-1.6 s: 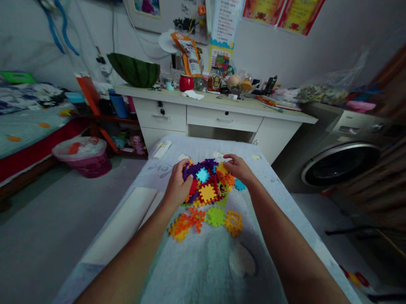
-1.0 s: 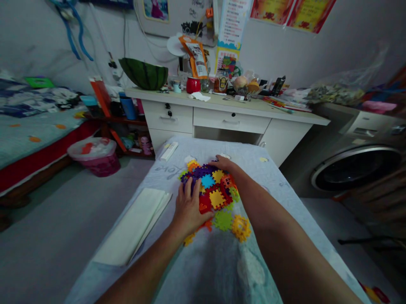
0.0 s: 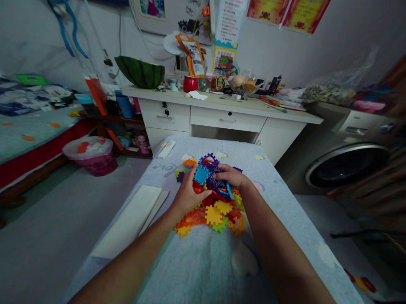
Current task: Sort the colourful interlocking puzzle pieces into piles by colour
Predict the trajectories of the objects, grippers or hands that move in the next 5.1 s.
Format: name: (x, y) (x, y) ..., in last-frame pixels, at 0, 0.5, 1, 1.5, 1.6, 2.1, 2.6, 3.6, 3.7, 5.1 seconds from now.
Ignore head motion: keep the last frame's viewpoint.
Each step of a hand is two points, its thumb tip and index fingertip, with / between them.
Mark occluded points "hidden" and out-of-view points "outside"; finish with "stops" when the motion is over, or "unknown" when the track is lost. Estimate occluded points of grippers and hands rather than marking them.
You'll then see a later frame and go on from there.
left hand: (209, 190)/(198, 167) (200, 176)/(196, 166) (204, 207)/(193, 180) (210, 208)/(203, 179) (212, 206)/(205, 178) (216, 188)/(210, 170) (197, 162)/(198, 166) (204, 182)/(196, 162) (208, 181)/(200, 161) (196, 237)/(198, 196)
right hand: (213, 178)/(210, 173) (223, 182)/(220, 178) (236, 178)/(244, 173) (225, 179)/(225, 175) (223, 179)/(223, 175) (223, 168)/(223, 164) (215, 157)/(217, 150) (211, 166)/(212, 161) (214, 167)/(214, 162) (221, 186)/(218, 182)

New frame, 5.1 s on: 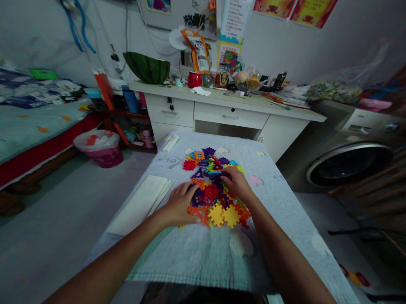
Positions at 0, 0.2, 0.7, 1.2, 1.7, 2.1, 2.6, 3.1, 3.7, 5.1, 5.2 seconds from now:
left hand: (198, 222)/(200, 186) (201, 215)/(202, 183) (206, 204)/(207, 184) (217, 202)/(218, 196) (197, 176)/(195, 176) (197, 162)/(194, 155) (204, 163)/(203, 157) (207, 179)/(211, 175) (201, 217)/(198, 179) (204, 186)/(199, 169) (204, 186)/(198, 169)
right hand: (222, 177)/(219, 174) (224, 178)/(222, 177) (226, 184)/(224, 179) (237, 176)/(238, 176) (247, 173)/(248, 174) (244, 176)/(244, 175) (241, 177)/(241, 176) (240, 177)/(240, 177) (238, 175)/(237, 174) (205, 159)/(204, 154) (208, 161)/(204, 159)

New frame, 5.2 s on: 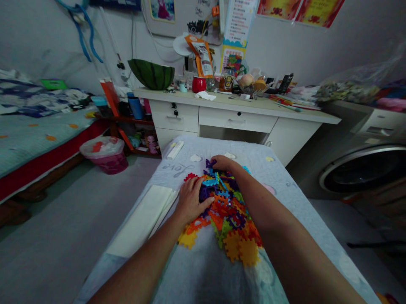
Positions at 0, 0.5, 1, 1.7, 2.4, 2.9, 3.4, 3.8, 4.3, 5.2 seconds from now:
left hand: (213, 197)/(206, 178) (212, 197)/(204, 177) (211, 197)/(204, 178) (212, 197)/(205, 177) (212, 196)/(204, 177) (209, 193)/(204, 177) (214, 199)/(205, 177) (214, 200)/(205, 177) (211, 195)/(205, 177) (200, 253)/(201, 196)
right hand: (215, 168)/(210, 166) (230, 189)/(223, 187) (238, 193)/(234, 192) (214, 174)/(208, 167) (228, 178)/(220, 172) (238, 167)/(237, 164) (226, 172)/(229, 163) (226, 170)/(223, 163) (233, 182)/(229, 180) (240, 235)/(246, 198)

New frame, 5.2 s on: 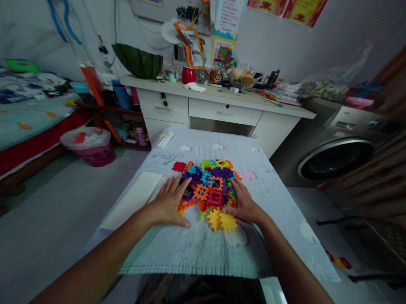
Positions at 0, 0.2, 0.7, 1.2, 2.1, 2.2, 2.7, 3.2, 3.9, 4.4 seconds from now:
pile of colourful interlocking puzzle pieces: (209, 191) (206, 189) (205, 184) (205, 185) (204, 181) (204, 181) (204, 180) (208, 177) stops
left hand: (187, 226)/(189, 180) (190, 224)/(187, 182) (199, 193)/(189, 171) (193, 169)/(187, 161) (192, 197)/(186, 171) (192, 214)/(186, 176) (193, 207)/(191, 179) (195, 176)/(192, 163) (194, 175)/(190, 164) (198, 175)/(194, 162)
right hand: (222, 211)/(229, 181) (217, 199)/(225, 176) (213, 183)/(219, 165) (216, 228)/(222, 188) (216, 167)/(216, 158) (213, 159)/(213, 153) (215, 154)/(212, 153) (225, 171)/(223, 171) (235, 170)/(233, 165) (230, 175)/(228, 165)

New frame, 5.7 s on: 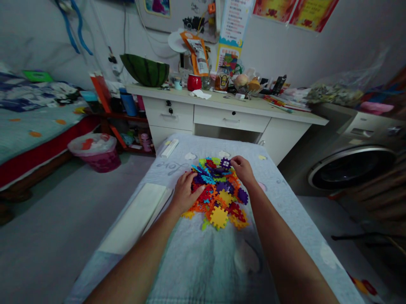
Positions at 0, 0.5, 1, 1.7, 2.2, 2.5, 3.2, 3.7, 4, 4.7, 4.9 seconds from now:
pile of colourful interlocking puzzle pieces: (217, 191) (217, 192) (217, 193) (213, 195) (213, 199) (213, 201) (215, 200) (212, 200) stops
left hand: (202, 186)/(199, 175) (202, 185)/(197, 174) (203, 185)/(198, 173) (200, 184)/(192, 168) (197, 182)/(191, 168) (196, 180)/(192, 169) (199, 183)/(197, 174) (201, 183)/(199, 175) (197, 180)/(196, 174) stops
right hand: (231, 161)/(230, 164) (241, 172)/(241, 172) (226, 169)/(223, 171) (203, 160)/(207, 156) (201, 167)/(199, 165) (209, 171)/(204, 170) (233, 189)/(233, 180) (223, 193)/(220, 181) (223, 192)/(221, 178) (227, 190)/(226, 180) (221, 189)/(219, 177)

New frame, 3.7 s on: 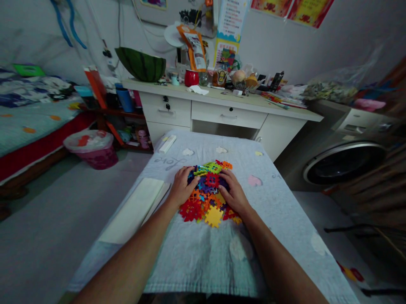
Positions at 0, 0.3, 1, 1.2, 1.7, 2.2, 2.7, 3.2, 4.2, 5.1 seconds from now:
pile of colourful interlocking puzzle pieces: (208, 193) (206, 193) (208, 192) (207, 192) (209, 193) (208, 194) (208, 192) (205, 191) (201, 184) (205, 179)
left hand: (198, 177)/(196, 169) (194, 174)/(193, 169) (196, 175)/(196, 169) (195, 174)/(195, 168) (192, 173)/(191, 167) (193, 173)/(192, 166) (191, 173)/(191, 167) (192, 174)/(192, 168) (190, 172)/(186, 163) (187, 170)/(185, 164)
right hand: (219, 186)/(216, 175) (219, 185)/(217, 172) (223, 184)/(222, 174) (217, 182)/(216, 172) (221, 158)/(222, 156) (204, 168)/(201, 164) (230, 206)/(231, 174) (219, 211)/(223, 179) (205, 210)/(206, 185) (195, 224)/(193, 210)

